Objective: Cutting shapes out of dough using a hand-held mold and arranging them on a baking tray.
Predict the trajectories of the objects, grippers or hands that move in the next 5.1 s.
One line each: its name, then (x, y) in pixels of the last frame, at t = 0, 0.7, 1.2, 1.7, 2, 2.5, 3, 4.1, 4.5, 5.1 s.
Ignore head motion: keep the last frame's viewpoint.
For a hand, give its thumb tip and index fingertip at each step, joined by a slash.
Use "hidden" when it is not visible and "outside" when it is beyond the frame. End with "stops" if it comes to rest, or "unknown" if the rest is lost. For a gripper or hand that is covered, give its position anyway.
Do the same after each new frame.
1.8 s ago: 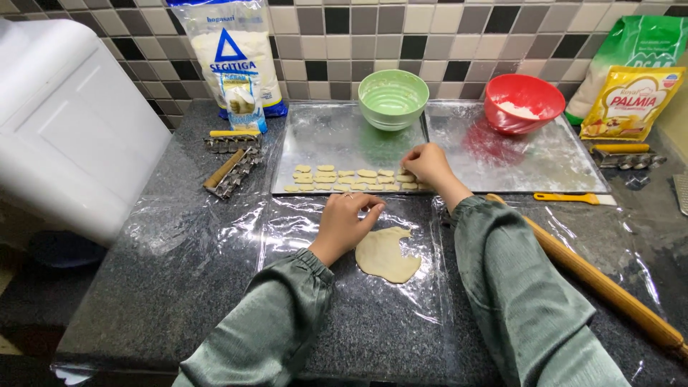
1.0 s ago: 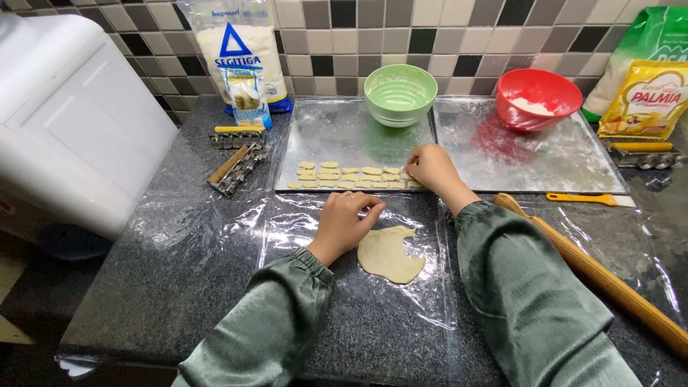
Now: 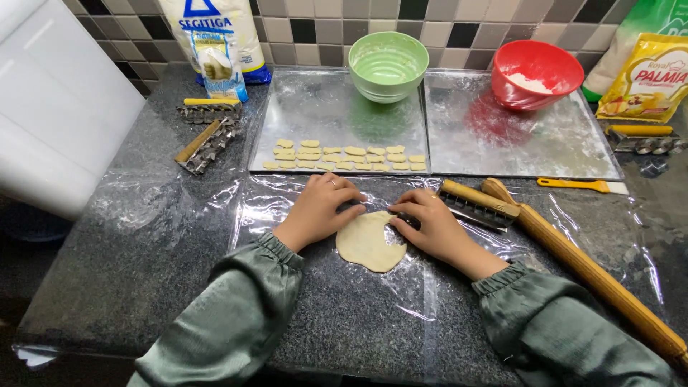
metal cutter mold with wooden handle: (478, 205) (478, 205) (478, 205) (478, 205) (478, 205) (478, 205) (478, 205) (390, 221) stops
left hand: (362, 210)/(362, 201) (378, 216)/(378, 203) (365, 212)/(373, 210) (352, 201)/(368, 202) (356, 213)/(380, 211) (349, 209)/(378, 207) (352, 212)/(377, 210) (362, 252)/(369, 214) stops
right hand: (394, 222)/(391, 211) (398, 211)/(394, 207) (403, 212)/(382, 209) (404, 214)/(377, 209) (406, 202)/(384, 197) (405, 209)/(386, 209) (404, 207)/(381, 201) (410, 225)/(406, 209) stops

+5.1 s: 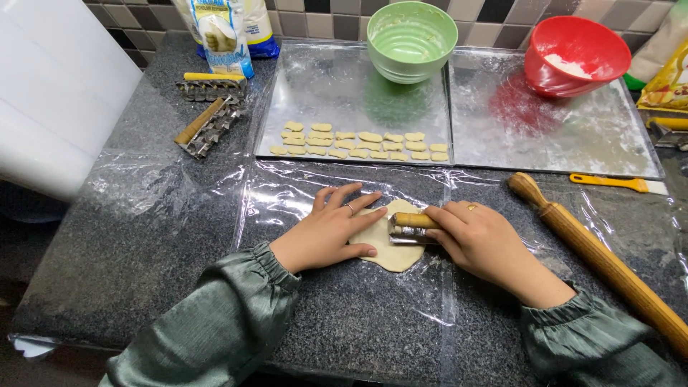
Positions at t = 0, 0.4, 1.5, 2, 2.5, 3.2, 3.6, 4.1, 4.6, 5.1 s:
metal cutter mold with wooden handle: (414, 227) (399, 222) (450, 220) (528, 228) stops
left hand: (376, 254)/(384, 211) (375, 254)/(383, 213) (374, 257)/(382, 213) (371, 225)/(376, 205) (381, 223)/(377, 212) (384, 221)/(378, 212) (384, 219)/(378, 211) (380, 218)/(377, 199) (392, 241)/(388, 228) (391, 234)/(384, 229)
right hand: (429, 231)/(427, 213) (391, 230)/(412, 219) (430, 173)/(434, 187) (407, 210)/(406, 195) (400, 220)/(400, 205) (397, 233)/(401, 215) (397, 224)/(399, 214) (399, 232)/(399, 215) (397, 228)/(398, 205) (404, 224)/(400, 209)

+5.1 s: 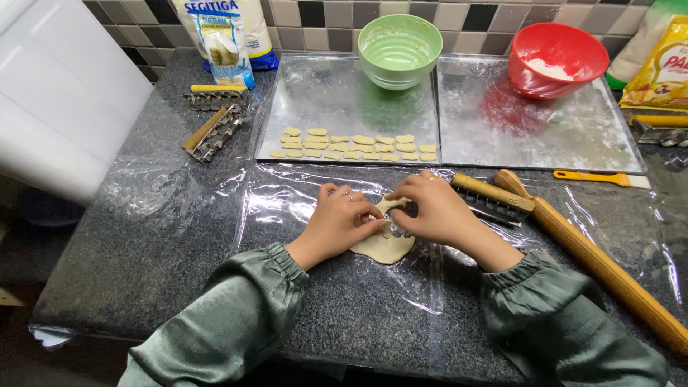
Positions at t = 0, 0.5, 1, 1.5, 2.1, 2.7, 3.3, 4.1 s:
small cut dough piece: hidden (389, 231) (394, 221) (391, 188) (380, 204) (377, 210) (418, 132) (426, 139)
left hand: (383, 225)/(377, 220) (377, 232)/(376, 199) (380, 241)/(380, 210) (380, 218)/(380, 191) (373, 211)/(369, 207) (373, 215)/(367, 211) (365, 206)/(366, 191) (364, 209)/(366, 199)
right hand: (397, 215)/(393, 202) (393, 237)/(395, 228) (397, 230)/(395, 220) (400, 194)/(389, 185) (393, 196)/(382, 187) (380, 214)/(381, 202) (419, 132)/(417, 127) (432, 136)/(430, 137)

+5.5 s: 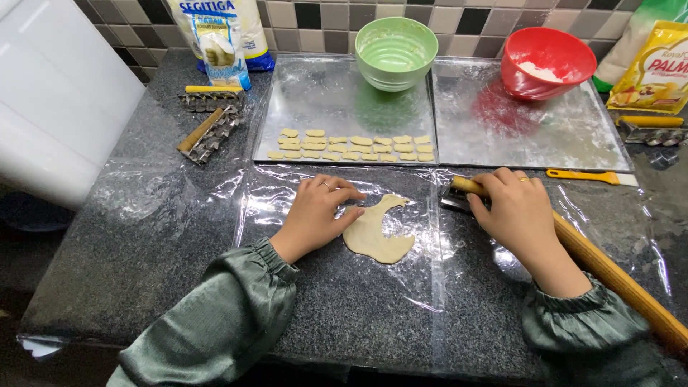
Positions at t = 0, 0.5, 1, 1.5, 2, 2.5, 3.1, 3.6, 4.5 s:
metal cutter mold with wooden handle: (464, 193) (460, 191) (464, 190) (461, 185) (391, 223) (392, 221) (391, 221) (390, 219) (482, 193)
left hand: (360, 213)/(361, 198) (362, 218)/(363, 203) (361, 221)/(364, 204) (362, 220)/(365, 204) (370, 238)/(372, 206) (370, 241)/(372, 206) (372, 239)/(373, 206) (372, 241)/(373, 205) (365, 220)/(367, 207)
right hand: (473, 196)/(477, 179) (468, 193)/(468, 175) (464, 191)/(463, 172) (460, 188)/(460, 167) (394, 221)/(391, 204) (396, 218)/(391, 200) (398, 219)/(391, 205) (398, 217)/(391, 204) (391, 209)/(380, 188)

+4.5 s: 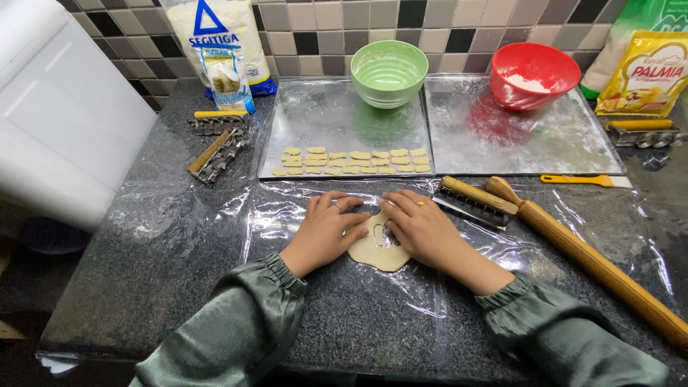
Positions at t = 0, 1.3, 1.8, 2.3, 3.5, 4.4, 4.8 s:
small cut dough piece: (378, 233) (378, 233) (378, 233) (377, 236) (375, 221) (313, 133) (338, 146)
left hand: (365, 233)/(367, 220) (365, 232)/(363, 226) (367, 237)/(364, 233) (365, 235)/(364, 231) (376, 232)/(379, 217) (310, 135)/(310, 135) (344, 146)/(339, 147)
right hand: (390, 221)/(379, 202) (382, 232)/(381, 215) (386, 223)/(385, 211) (386, 233)/(388, 229) (385, 223)/(382, 215) (380, 233)/(375, 229) (376, 240)/(372, 237)

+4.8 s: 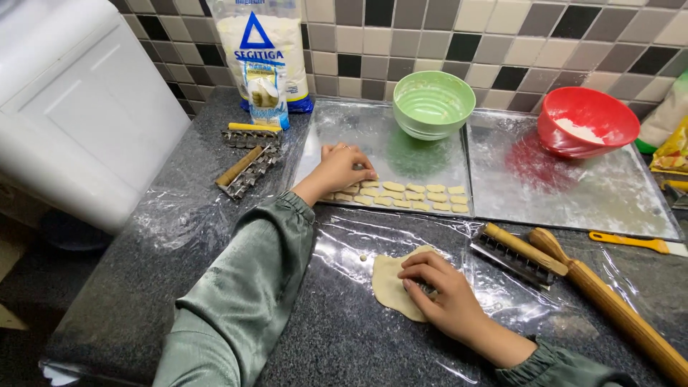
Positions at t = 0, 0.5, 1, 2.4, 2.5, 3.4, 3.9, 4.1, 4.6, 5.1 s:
metal cutter mold with wooden handle: (519, 256) (519, 256) (519, 256) (519, 256) (519, 256) (429, 264) (410, 274) (411, 275) stops
left hand: (377, 177)/(371, 177) (377, 178)/(371, 176) (375, 175)/(377, 171) (393, 205)/(392, 202) (396, 218)/(394, 216) (378, 256)/(384, 244) (378, 239)/(385, 235) (366, 238)/(379, 248) (380, 256)/(380, 252) (363, 236)/(387, 216)
right hand: (405, 286)/(401, 282) (406, 288)/(400, 286) (405, 290)/(401, 288) (451, 241)/(445, 239) (461, 241)/(453, 228) (446, 260)/(443, 236) (420, 269)/(410, 256) (420, 268)/(409, 256) (418, 269)/(410, 261) (417, 274)/(409, 264)

